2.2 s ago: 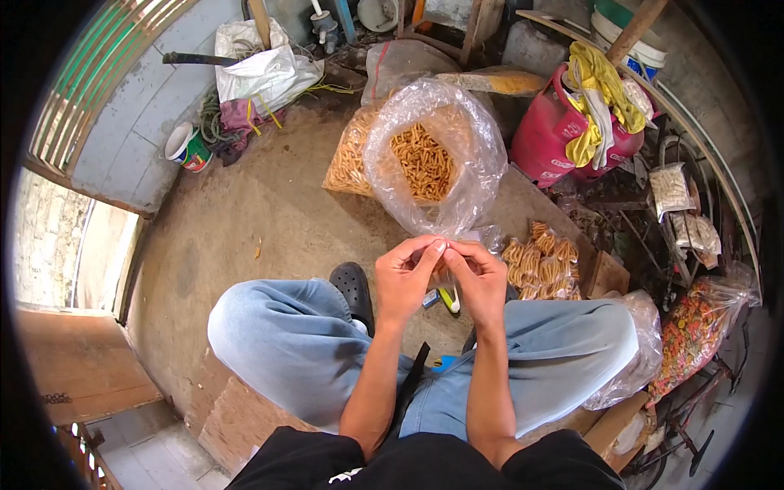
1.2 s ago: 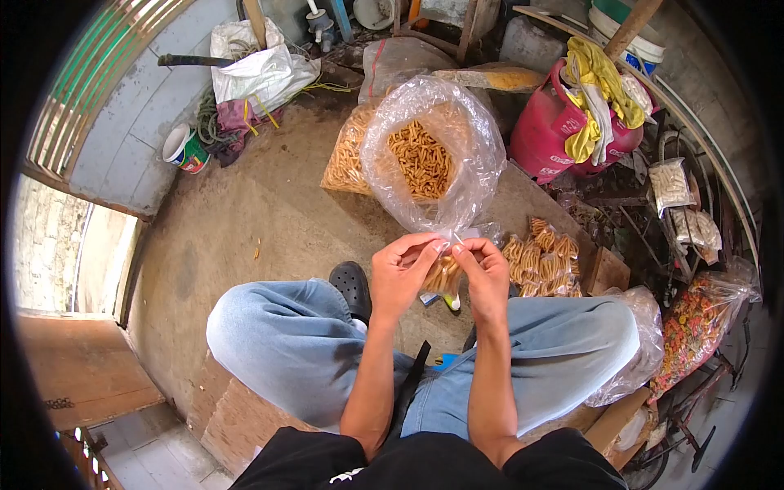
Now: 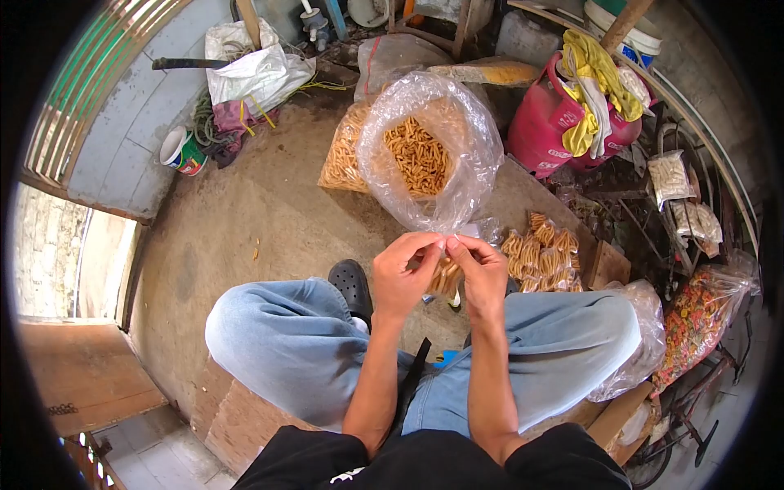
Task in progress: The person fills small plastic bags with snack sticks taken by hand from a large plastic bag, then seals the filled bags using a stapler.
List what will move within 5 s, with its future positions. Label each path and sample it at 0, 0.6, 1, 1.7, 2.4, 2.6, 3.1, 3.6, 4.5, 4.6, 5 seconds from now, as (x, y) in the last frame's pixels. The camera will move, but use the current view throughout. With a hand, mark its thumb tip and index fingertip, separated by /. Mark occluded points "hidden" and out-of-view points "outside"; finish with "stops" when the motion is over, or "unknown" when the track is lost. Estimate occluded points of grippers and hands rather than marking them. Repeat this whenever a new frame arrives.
small clear bag of snack sticks: (446, 271) (451, 270) (452, 273) (446, 276) (437, 274) (444, 270) (441, 266) (439, 260) (427, 258) stops
lime green and white stapler: (454, 300) (454, 300) (454, 300) (454, 300) (454, 300) (454, 300) (454, 300) (454, 300) (432, 287) (431, 285) (378, 259)
left hand: (439, 244)/(438, 236) (452, 251)/(449, 244) (456, 252)/(459, 247) (443, 254)/(449, 253) (437, 249)/(444, 244) (440, 250)/(446, 245) (447, 254)/(446, 254) (433, 249)/(433, 250) (430, 252)/(428, 248) stops
right hand: (452, 243)/(449, 238) (461, 241)/(460, 234) (464, 243)/(462, 234) (454, 252)/(453, 241) (463, 259)/(449, 244) (466, 258)/(455, 243) (456, 254)/(457, 247) (463, 238)/(462, 236) (451, 295)/(450, 282) (450, 296)/(445, 288) (442, 230)/(447, 237)

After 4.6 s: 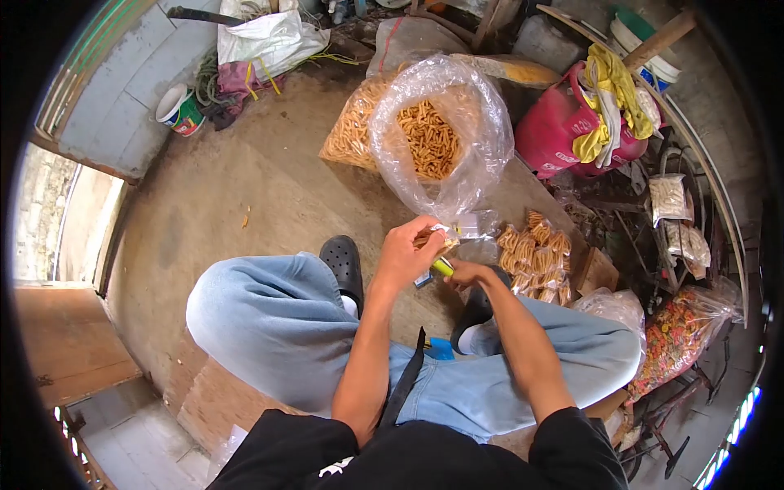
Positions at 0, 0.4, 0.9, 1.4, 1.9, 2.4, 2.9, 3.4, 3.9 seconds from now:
small clear bag of snack sticks: (437, 240) (443, 239) (442, 244) (447, 248) (450, 254) (446, 248) (448, 246) (452, 245) (466, 255)
lime green and white stapler: (442, 267) (447, 223) (461, 253) (496, 253) (502, 255) (502, 260) (540, 243) (546, 237) (589, 230)
left hand: (441, 236)/(439, 231) (442, 234)/(438, 228) (447, 241)/(444, 235) (458, 250)/(454, 242) (458, 253)/(455, 245) (451, 245)/(451, 236) (455, 236)/(456, 228) (450, 232)/(452, 227) (464, 236)/(462, 238)
right hand: (444, 283)/(440, 274) (452, 214)/(453, 222) (470, 261)/(477, 230) (474, 272)/(485, 242) (472, 271)/(482, 246) (476, 274)/(481, 241) (506, 269)/(511, 216) (510, 261)/(524, 209) (513, 245)/(514, 222)

